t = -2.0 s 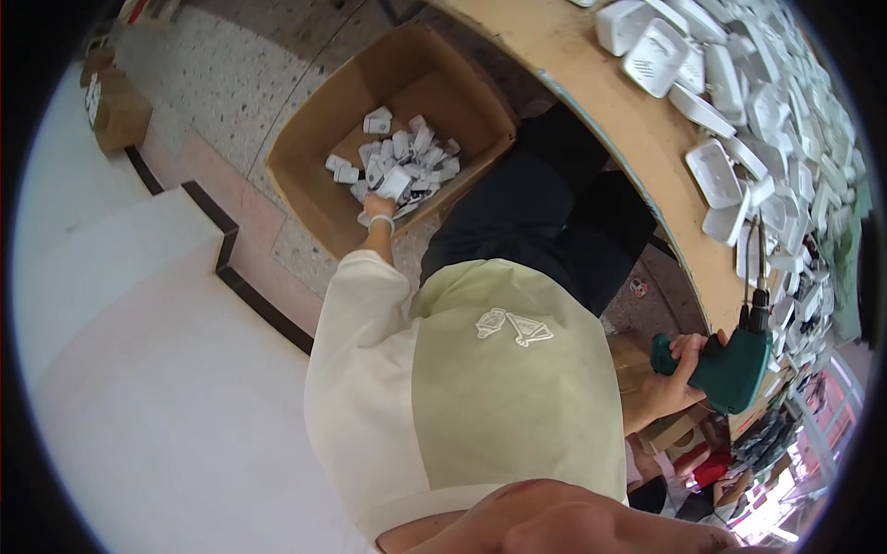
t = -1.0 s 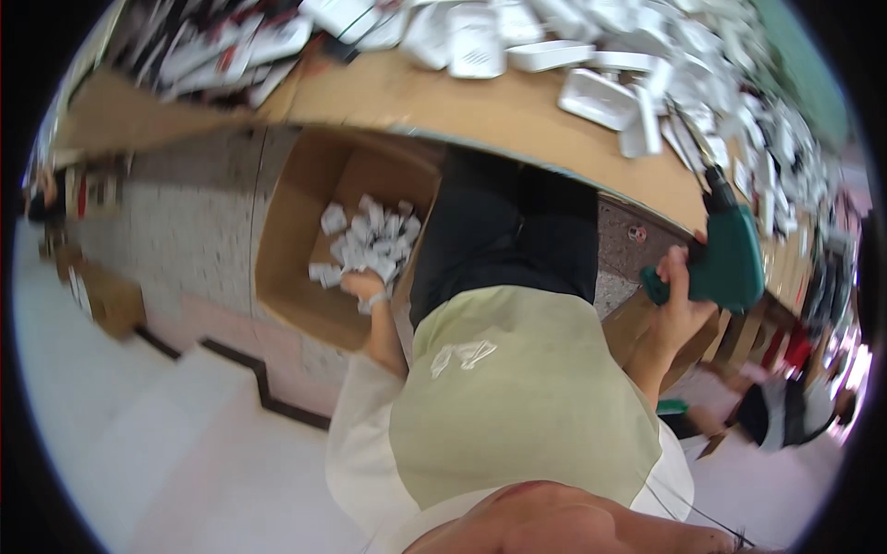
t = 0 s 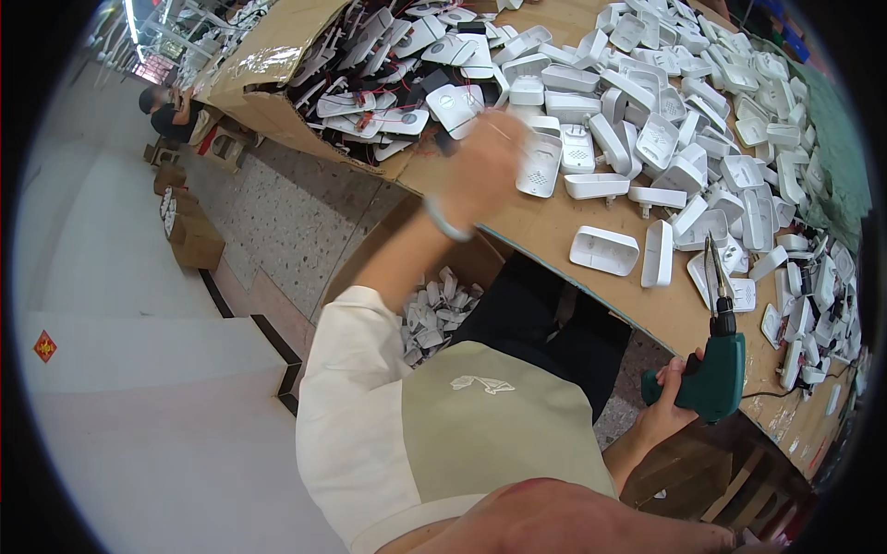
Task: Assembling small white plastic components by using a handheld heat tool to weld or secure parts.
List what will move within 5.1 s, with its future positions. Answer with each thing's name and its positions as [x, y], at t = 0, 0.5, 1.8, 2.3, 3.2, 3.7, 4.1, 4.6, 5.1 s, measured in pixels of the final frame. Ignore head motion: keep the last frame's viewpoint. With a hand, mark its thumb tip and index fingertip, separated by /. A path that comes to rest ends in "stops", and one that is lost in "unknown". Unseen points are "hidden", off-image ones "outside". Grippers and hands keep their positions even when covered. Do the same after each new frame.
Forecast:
green soldering gun: [715, 377] [710, 376] [684, 371] [669, 381] [623, 344] stops
white cover plate with wires and black module: hidden hidden [452, 134] [496, 195] [501, 239] stops
left hand: [517, 152]/[511, 130] [384, 48]/[395, 40] [470, 139]/[450, 122] [542, 221]/[553, 213] [559, 261]/[566, 251] [563, 255]/[569, 249] stops
right hand: [676, 358]/[700, 349] [668, 362]/[694, 352] [643, 365]/[669, 351] [635, 373]/[648, 369] [605, 352]/[617, 341] stops

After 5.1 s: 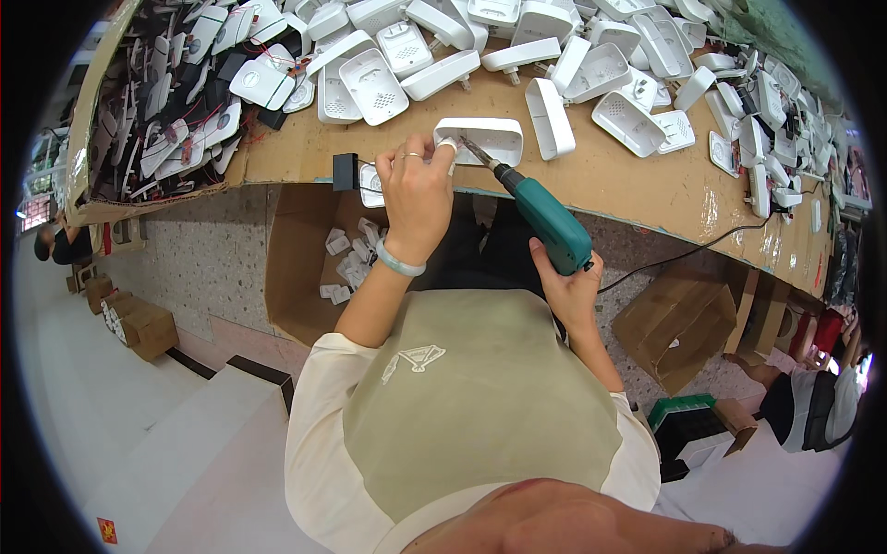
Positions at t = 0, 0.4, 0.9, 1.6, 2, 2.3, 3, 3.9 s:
green soldering gun: [554, 227] [553, 225] [566, 231] [605, 259] [590, 244] [591, 243] [590, 240] [554, 221]
left hand: [441, 162]/[448, 153] [438, 164]/[445, 150] [441, 162]/[449, 150] [453, 152]/[455, 140] [455, 154]/[454, 138] [453, 155]/[443, 139] [452, 156]/[455, 154] [448, 141]/[441, 133]
right hand: [537, 242]/[543, 228] [537, 242]/[543, 228] [543, 249]/[550, 234] [569, 264]/[577, 256] [558, 254]/[564, 249] [558, 253]/[565, 248] [559, 250]/[565, 246] [537, 238]/[547, 220]

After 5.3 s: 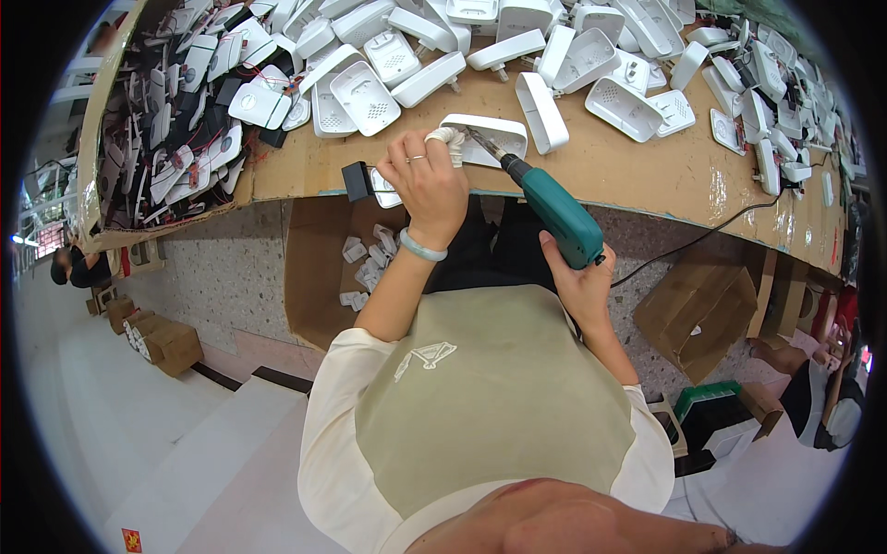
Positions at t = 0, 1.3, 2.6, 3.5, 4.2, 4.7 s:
green soldering gun: [563, 219] [600, 243] [642, 232] [658, 227] [685, 249] [650, 241]
white plastic housing: [484, 141] [485, 142] [387, 278] hidden hidden hidden
white plastic housing: [542, 112] [542, 112] [542, 112] [542, 112] [538, 113] [509, 125]
white cover plate with wires and black module: hidden hidden hidden [164, 145] [441, 131] [436, 141]
left hand: [438, 153]/[438, 144] [443, 153]/[441, 144] [394, 288]/[395, 289] [169, 131]/[168, 128] [515, 127]/[523, 112] [485, 122]/[482, 97]
right hand: [548, 236]/[554, 216] [566, 257]/[575, 247] [588, 245]/[615, 216] [605, 239]/[635, 213] [631, 248]/[665, 226] [600, 248]/[627, 226]

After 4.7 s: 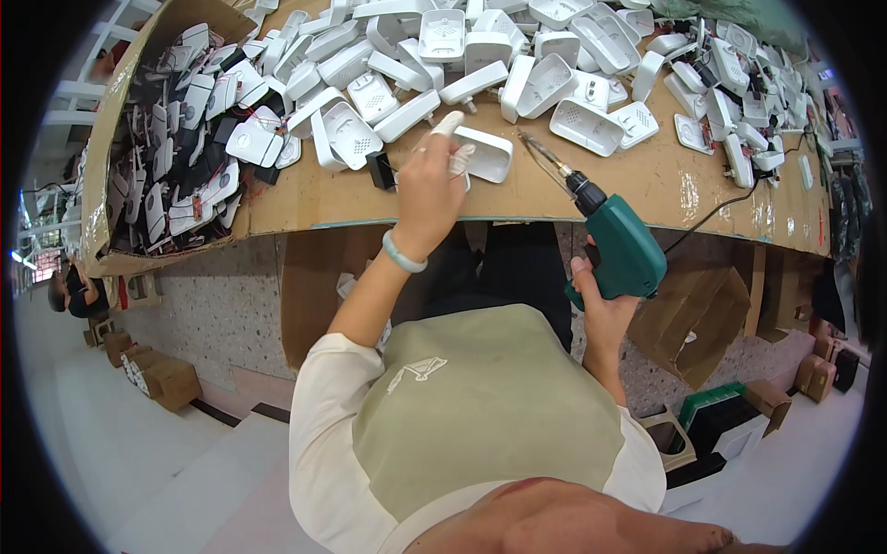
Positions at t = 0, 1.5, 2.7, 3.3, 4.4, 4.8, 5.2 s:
green soldering gun: [624, 248] [539, 237] [535, 235] [534, 233] [564, 254] [554, 255] [557, 259]
white cover plate with wires and black module: [414, 175] [455, 192] stops
left hand: [459, 153]/[453, 130] [444, 160]/[442, 151] [448, 157]/[443, 150] [442, 163]/[443, 150] [445, 160]/[443, 147] [439, 184]/[442, 169] [439, 187]/[442, 165]
right hand: [575, 261]/[600, 237] [525, 253]/[534, 235] [527, 252]/[537, 232] [526, 247]/[534, 237] [542, 270]/[552, 257] stops

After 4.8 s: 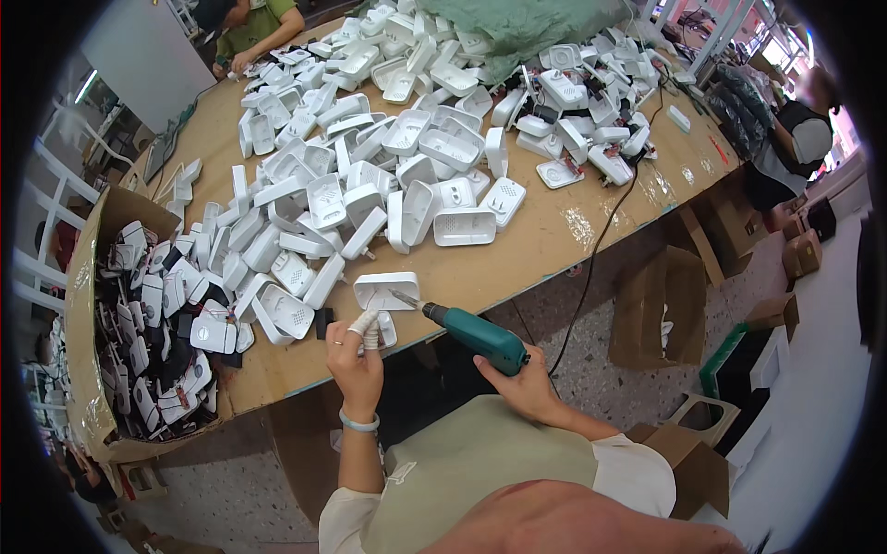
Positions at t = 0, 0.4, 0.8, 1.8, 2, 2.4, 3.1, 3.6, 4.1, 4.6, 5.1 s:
green soldering gun: [486, 341] [491, 343] [499, 331] [468, 325] [468, 325] [467, 325] [527, 334] [554, 313] [493, 330] [470, 327] [469, 326]
white plastic housing: [387, 291] [389, 290] [393, 283] [395, 287] [396, 287] [396, 286] [395, 286] [388, 310] [389, 292] stops
white cover plate with wires and black module: [384, 328] [385, 326] [390, 320] [393, 324] [393, 324] [393, 324] [393, 323] [388, 357] [385, 324] stops
left hand: [372, 326]/[369, 313] [373, 328]/[368, 310] [372, 302]/[368, 290] [371, 294]/[367, 288] [370, 295]/[367, 288] [371, 294]/[367, 289] [371, 293]/[366, 286] [370, 319]/[365, 320] [368, 305]/[361, 299] stops
right hand: [479, 361]/[484, 345] [482, 361]/[486, 346] [484, 353]/[492, 346] [464, 343]/[464, 328] [465, 342]/[465, 327] [465, 341]/[465, 324] [498, 352]/[505, 342] [516, 336]/[526, 311] [478, 351]/[484, 342] [465, 348]/[465, 335] [465, 345]/[464, 332]

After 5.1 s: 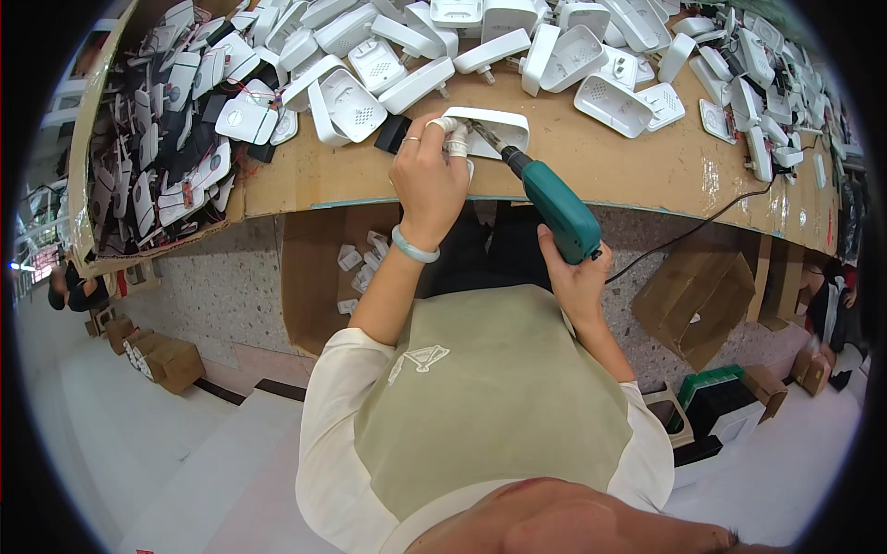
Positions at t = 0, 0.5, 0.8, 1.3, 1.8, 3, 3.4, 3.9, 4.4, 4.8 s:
green soldering gun: [561, 212] [561, 213] [571, 221] [619, 253] [637, 247] [636, 219] [646, 235] [653, 228] [643, 224] [656, 232]
white plastic housing: [486, 133] [487, 133] [488, 133] [485, 132] [468, 134] hidden hidden hidden hidden hidden
white plastic housing: [352, 105] [352, 105] [352, 105] [352, 105] [352, 105] [352, 105] [329, 116] [482, 115] [481, 121] [472, 148]
white plastic housing: [324, 114] [324, 114] [324, 114] [324, 114] [324, 114] [324, 114] [297, 115] [447, 83] [468, 93] [468, 93]
white cover plate with wires and black module: [467, 170] [467, 170] [468, 169] [467, 169] [451, 197] hidden hidden hidden hidden hidden
left hand: [454, 139]/[450, 128] [454, 138]/[450, 128] [455, 138]/[451, 128] [453, 137]/[449, 127] [436, 141]/[433, 134] [339, 223]/[319, 219] [328, 131]/[299, 102] [461, 105]/[487, 79] [442, 118]/[403, 104] [438, 146]/[420, 131]
right hand: [546, 230]/[553, 216] [546, 231]/[553, 217] [551, 239]/[559, 227] [579, 255]/[592, 249] [590, 255]/[616, 234] [587, 229]/[607, 207] [599, 239]/[624, 218] [603, 230]/[630, 211] [595, 229]/[613, 219] [607, 237]/[636, 217]

